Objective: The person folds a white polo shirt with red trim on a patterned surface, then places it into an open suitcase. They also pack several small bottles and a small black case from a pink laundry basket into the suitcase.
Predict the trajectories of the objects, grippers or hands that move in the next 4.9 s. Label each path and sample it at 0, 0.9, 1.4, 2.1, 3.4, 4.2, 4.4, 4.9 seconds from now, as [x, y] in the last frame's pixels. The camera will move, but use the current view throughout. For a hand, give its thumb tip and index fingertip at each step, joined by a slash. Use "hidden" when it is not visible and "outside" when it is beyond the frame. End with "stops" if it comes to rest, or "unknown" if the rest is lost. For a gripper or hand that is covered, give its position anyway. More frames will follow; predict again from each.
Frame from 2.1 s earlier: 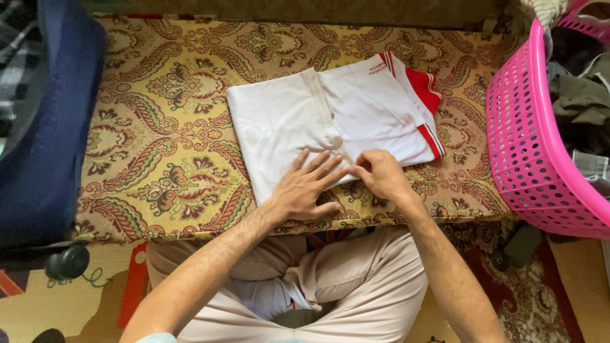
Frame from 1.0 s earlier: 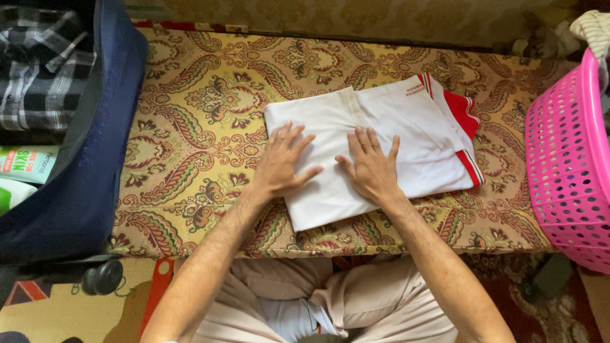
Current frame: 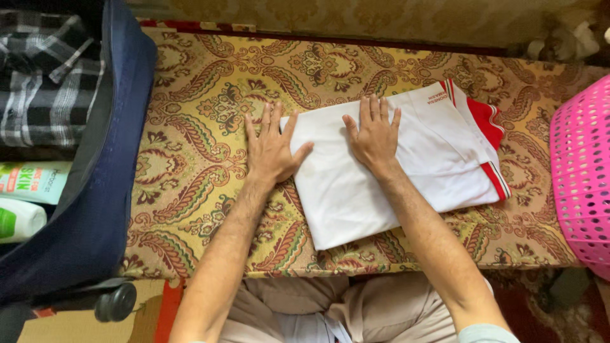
white polo shirt with red trim: [391, 164] [382, 171] [382, 165] [350, 169] [395, 156] [393, 152] [389, 153] [381, 154]
left hand: [312, 145]/[295, 110] [304, 195]/[296, 170] [282, 144]/[273, 141] [247, 128]/[245, 129] [425, 96]/[414, 101] [434, 226]/[435, 185] [421, 215]/[434, 187] [345, 195]/[377, 200]
right hand: [344, 118]/[363, 98] [348, 196]/[364, 169] [297, 215]/[297, 198] [276, 223]/[275, 215] [442, 181]/[452, 167] [434, 190]/[448, 189] [432, 192]/[447, 196] [387, 214]/[390, 227]

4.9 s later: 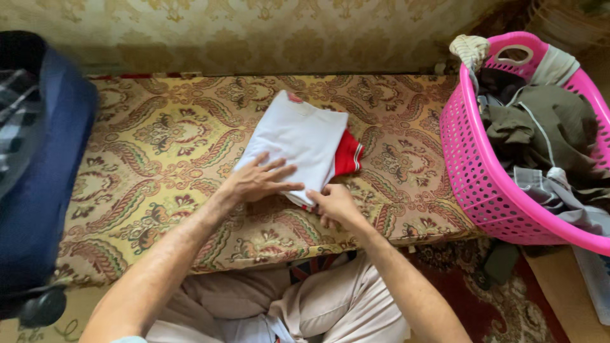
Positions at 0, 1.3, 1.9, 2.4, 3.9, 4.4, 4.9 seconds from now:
white polo shirt with red trim: [299, 146] [261, 150] [264, 154] [263, 154] [269, 166] [264, 163] [262, 167]
left hand: [277, 185]/[304, 185] [246, 195]/[254, 176] [231, 202]/[237, 189] [221, 203]/[228, 187] [207, 134]/[207, 135] [262, 180]/[252, 154] [265, 200]/[252, 163]
right hand: [310, 193]/[317, 206] [321, 169]/[311, 159] [330, 170]/[326, 164] [331, 167]/[329, 160] [301, 120]/[307, 118] [284, 163]/[292, 145] [282, 175]/[290, 147]

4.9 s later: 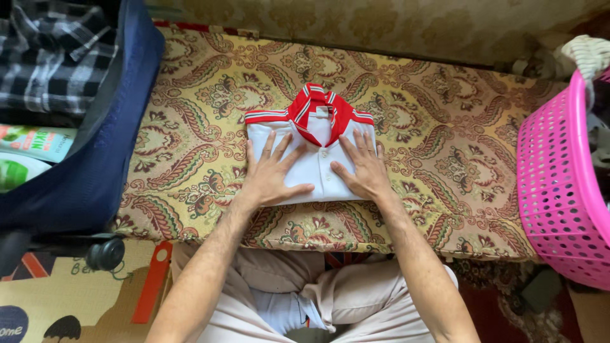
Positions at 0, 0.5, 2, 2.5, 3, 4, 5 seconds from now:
white polo shirt with red trim: [313, 152] [307, 149] [320, 149] [323, 150] [323, 153] [321, 149] [327, 144]
left hand: [311, 189]/[303, 147] [292, 183]/[276, 147] [302, 96]/[298, 97] [299, 79]/[296, 86] [308, 84]/[299, 91] [328, 94]/[327, 89] [331, 94]/[330, 83]
right hand: [332, 165]/[343, 136] [334, 177]/[341, 153] [308, 146]/[305, 140] [308, 147]/[305, 143] [311, 150]/[308, 144] [349, 94]/[351, 90] [366, 96]/[366, 76]

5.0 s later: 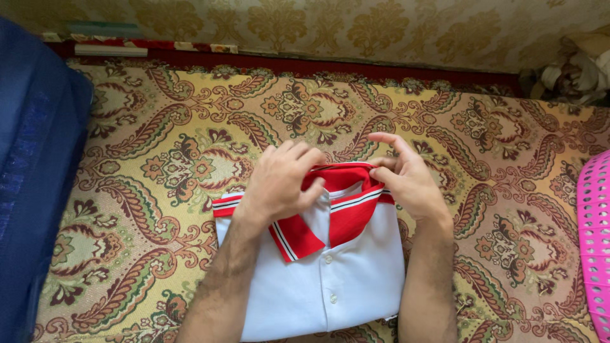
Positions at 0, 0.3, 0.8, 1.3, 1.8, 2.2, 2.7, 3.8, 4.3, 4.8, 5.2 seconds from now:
white polo shirt with red trim: [319, 255] [320, 257] [319, 258] [318, 258] [317, 263] [310, 255] [309, 254] [305, 259] [288, 270] [291, 263] [289, 276]
left hand: [321, 181]/[318, 163] [338, 186]/[336, 175] [333, 177]/[326, 170] [346, 192]/[338, 174] [349, 231]/[348, 217] [355, 257]/[359, 252] [353, 243]/[323, 231] [299, 277]/[283, 233] [266, 283]/[231, 218] [309, 329]/[301, 273] outside/[277, 283]
right hand: [373, 173]/[371, 140] [363, 166]/[363, 143] [372, 197]/[371, 167] [365, 198]/[359, 166] [367, 194]/[361, 164] [364, 192]/[361, 165] [354, 187]/[349, 167] [339, 174]/[351, 176] [314, 252]/[340, 202] [301, 289]/[311, 246] [330, 297]/[341, 248]

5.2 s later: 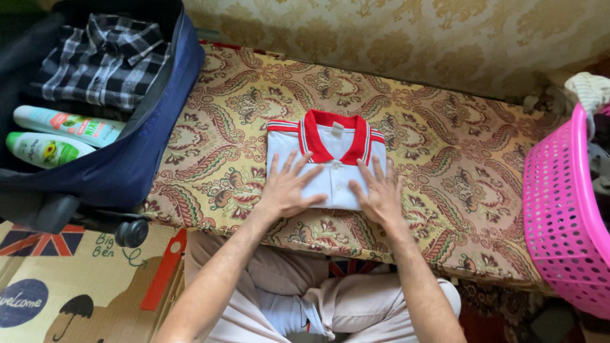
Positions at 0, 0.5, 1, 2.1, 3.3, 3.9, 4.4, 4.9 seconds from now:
white polo shirt with red trim: [329, 164] [328, 162] [322, 166] [166, 97] [113, 62] [129, 68] [137, 72] [127, 75]
left hand: [324, 198]/[322, 164] [289, 160]/[266, 135] [285, 147]/[278, 140] [96, 57]/[79, 51] [50, 25]/[37, 22] [74, 46]/[57, 40] [81, 43]/[79, 31] [120, 58]/[102, 29]
right hand: [351, 183]/[361, 160] [373, 169]/[391, 153] [364, 161]/[365, 153] [210, 86]/[216, 73] [140, 59]/[151, 47] [155, 64]/[173, 54] [165, 80]/[185, 66] [112, 50]/[120, 16]

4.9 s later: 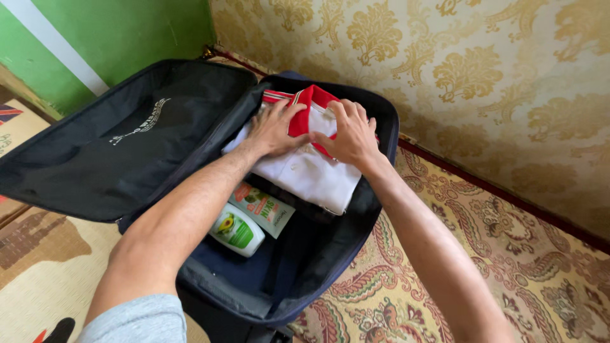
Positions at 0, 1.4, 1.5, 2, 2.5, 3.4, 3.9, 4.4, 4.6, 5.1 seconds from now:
white polo shirt with red trim: [303, 151] [301, 145] [301, 147] [297, 146] [295, 146] [284, 136] [284, 136] hidden hidden hidden
left hand: [312, 140]/[301, 104] [352, 202]/[361, 172] [350, 198]/[358, 173] [357, 170]/[359, 160] [363, 164]/[367, 145] [422, 217]/[421, 202] outside outside outside outside
right hand: [315, 138]/[332, 106] [383, 175]/[407, 133] [386, 171]/[409, 126] [388, 166]/[408, 119] [386, 166]/[405, 122] [477, 236]/[499, 172] outside outside outside outside

